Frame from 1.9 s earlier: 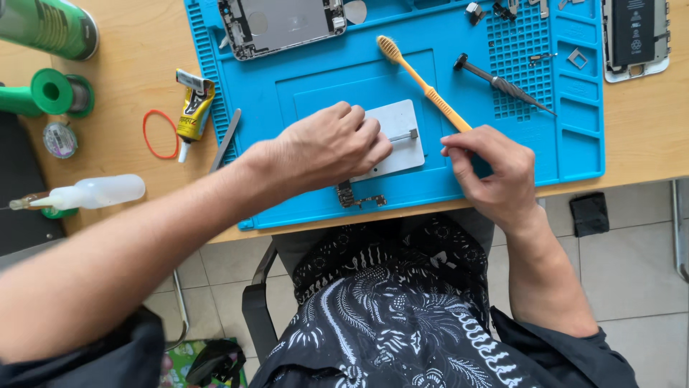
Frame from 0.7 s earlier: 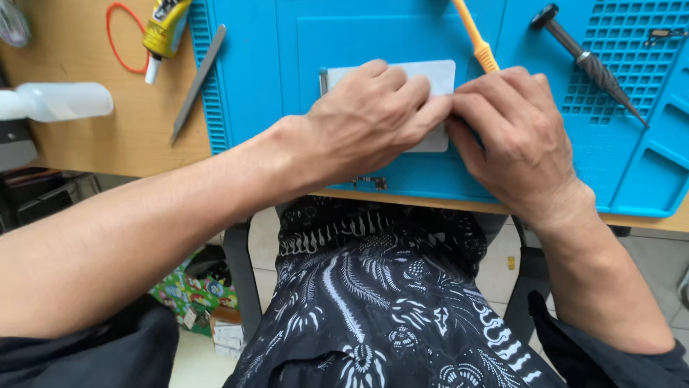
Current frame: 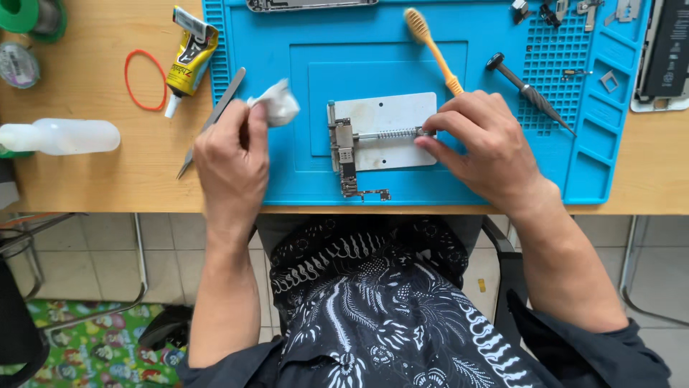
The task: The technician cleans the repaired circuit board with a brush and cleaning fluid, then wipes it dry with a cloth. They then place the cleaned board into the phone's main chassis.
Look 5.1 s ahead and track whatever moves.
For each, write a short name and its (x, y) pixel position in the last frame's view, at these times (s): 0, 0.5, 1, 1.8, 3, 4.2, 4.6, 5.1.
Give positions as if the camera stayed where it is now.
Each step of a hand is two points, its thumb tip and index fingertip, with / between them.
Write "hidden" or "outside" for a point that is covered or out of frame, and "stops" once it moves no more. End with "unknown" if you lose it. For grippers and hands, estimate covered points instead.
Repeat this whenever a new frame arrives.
phone circuit board: (346, 156) (346, 156) (346, 156) (285, 91) (276, 124) stops
metal circuit board holder: (384, 133) (381, 133) (368, 132) (374, 137) (374, 137) (376, 128) (379, 64) (158, 92)
crumpled white wipe: (277, 105) (264, 106) (281, 65) stops
clear plastic squeeze bottle: (65, 137) (65, 137) (65, 137) (65, 137) (65, 137) (71, 129) (85, 144) (25, 81)
left hand: (263, 105)/(254, 138) (255, 126)/(245, 144) (296, 159)/(271, 121) (309, 138)/(259, 50) (422, 281)/(411, 197) (67, 134)/outside (80, 155)/(14, 147) (30, 105)/outside
right hand: (419, 135)/(432, 125) (419, 134)/(421, 123) (350, 212)/(346, 131) (447, 143)/(455, 119) (438, 148)/(431, 53) (387, 166)/(367, 90) (401, 110)/outside (191, 132)/(70, 87)

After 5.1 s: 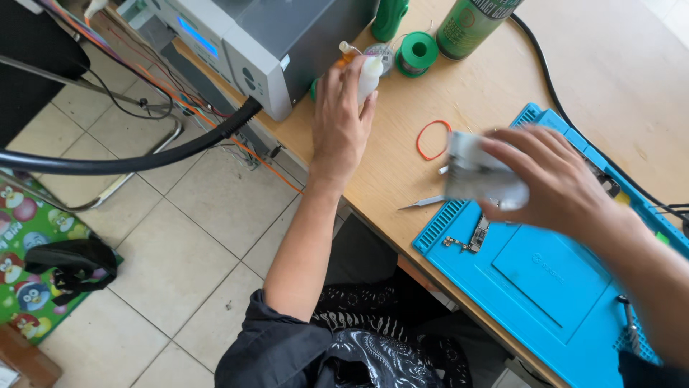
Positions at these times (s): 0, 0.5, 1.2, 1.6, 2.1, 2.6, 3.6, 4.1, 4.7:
phone circuit board: (479, 233) (479, 233) (479, 233) (479, 233) (479, 233) (485, 225) (492, 224) (496, 220) (473, 199)
metal circuit board holder: (484, 172) (394, 121) (391, 105) (403, 100) stops
crumpled white wipe: (516, 203) (516, 203) (516, 203) (516, 203) (535, 175) (474, 142) stops
clear plastic squeeze bottle: (369, 78) (366, 75) (351, 83) (338, 88) stops
orange toothbrush: (608, 283) (608, 283) (608, 283) (608, 283) (608, 283) (607, 253) (496, 314) (546, 234) (499, 311)
left hand: (372, 96)/(363, 61) (369, 95)/(361, 52) (370, 90)/(354, 58) (375, 126)/(338, 95) (527, 182)/(543, 187) (482, 261)/(488, 244) (486, 256)/(481, 247) (498, 253)/(482, 241) (481, 227)/(464, 221)
right hand: (477, 205)/(481, 144) (407, 135)/(369, 94) (383, 106)/(368, 83) (576, 184)/(577, 163) (564, 319)/(566, 307) (615, 273)/(632, 265) (530, 362)/(534, 336) (549, 264)/(548, 243) (541, 339)/(532, 316)

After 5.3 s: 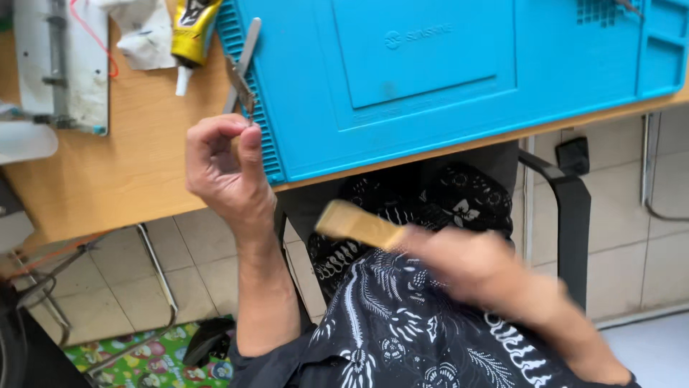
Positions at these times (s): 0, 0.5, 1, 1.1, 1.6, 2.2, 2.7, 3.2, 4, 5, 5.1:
phone circuit board: (240, 86) (251, 90) (250, 84) (251, 91) (246, 91) (244, 90) (234, 92) (241, 88) (238, 81) (399, 77) (400, 78)
orange toothbrush: (382, 234) (387, 235) (391, 236) (578, 134) (516, 73) (383, 8) (357, 54) (540, 139) (419, 128) outside outside
left hand: (251, 128)/(242, 134) (267, 128)/(255, 134) (271, 126)/(255, 131) (272, 126)/(256, 130) (271, 126)/(259, 130) (265, 126)/(254, 130) (241, 126)/(232, 132) (248, 125)/(238, 130) (252, 121)/(242, 127) (443, 142)/(417, 115) (418, 134)/(403, 103)

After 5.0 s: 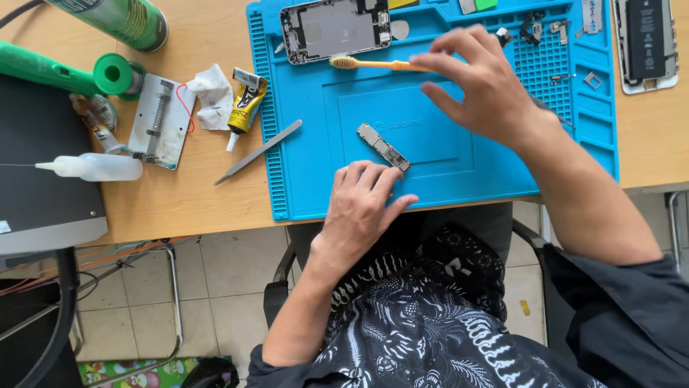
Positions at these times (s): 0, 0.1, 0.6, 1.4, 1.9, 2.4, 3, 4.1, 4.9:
phone circuit board: (383, 148) (384, 149) (389, 150) (516, 353) (527, 382) (485, 332) (464, 284) (447, 262) (340, 126)
orange toothbrush: (396, 66) (410, 72) stops
left hand: (415, 197)/(396, 175) (397, 189)/(386, 166) (373, 172)/(367, 165) (481, 371)/(466, 328) outside/(469, 359) (443, 324)/(450, 346) (466, 303)/(442, 269) (444, 291)/(420, 254) (338, 117)/(341, 100)
right hand: (423, 92)/(414, 63) (441, 120)/(431, 92) (475, 168)/(468, 151) (501, 378)/(503, 338) outside/(518, 364) (503, 360)/(484, 309) (491, 301)/(472, 263) (484, 263)/(449, 246) (505, 171)/(498, 167)

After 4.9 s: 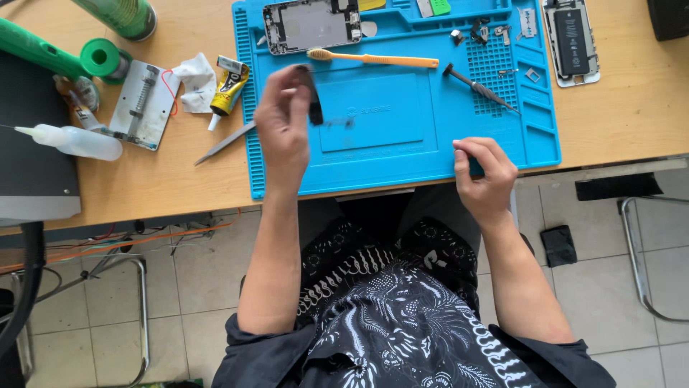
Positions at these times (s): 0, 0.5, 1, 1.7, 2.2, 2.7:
phone circuit board: (312, 99) (357, 122) (357, 122) (357, 122) (336, 118) (334, 117)
silver phone chassis: (312, 25) (317, 24) (349, 71) (402, 147) (392, 151) (391, 150)
left hand: (310, 89)/(313, 75) (308, 57)/outside unknown
right hand: (461, 149)/(455, 146) (461, 153)/(454, 149) (458, 158)/(451, 152) (413, 165)/(414, 133) (383, 180)/(370, 139) (384, 180)/(372, 145)

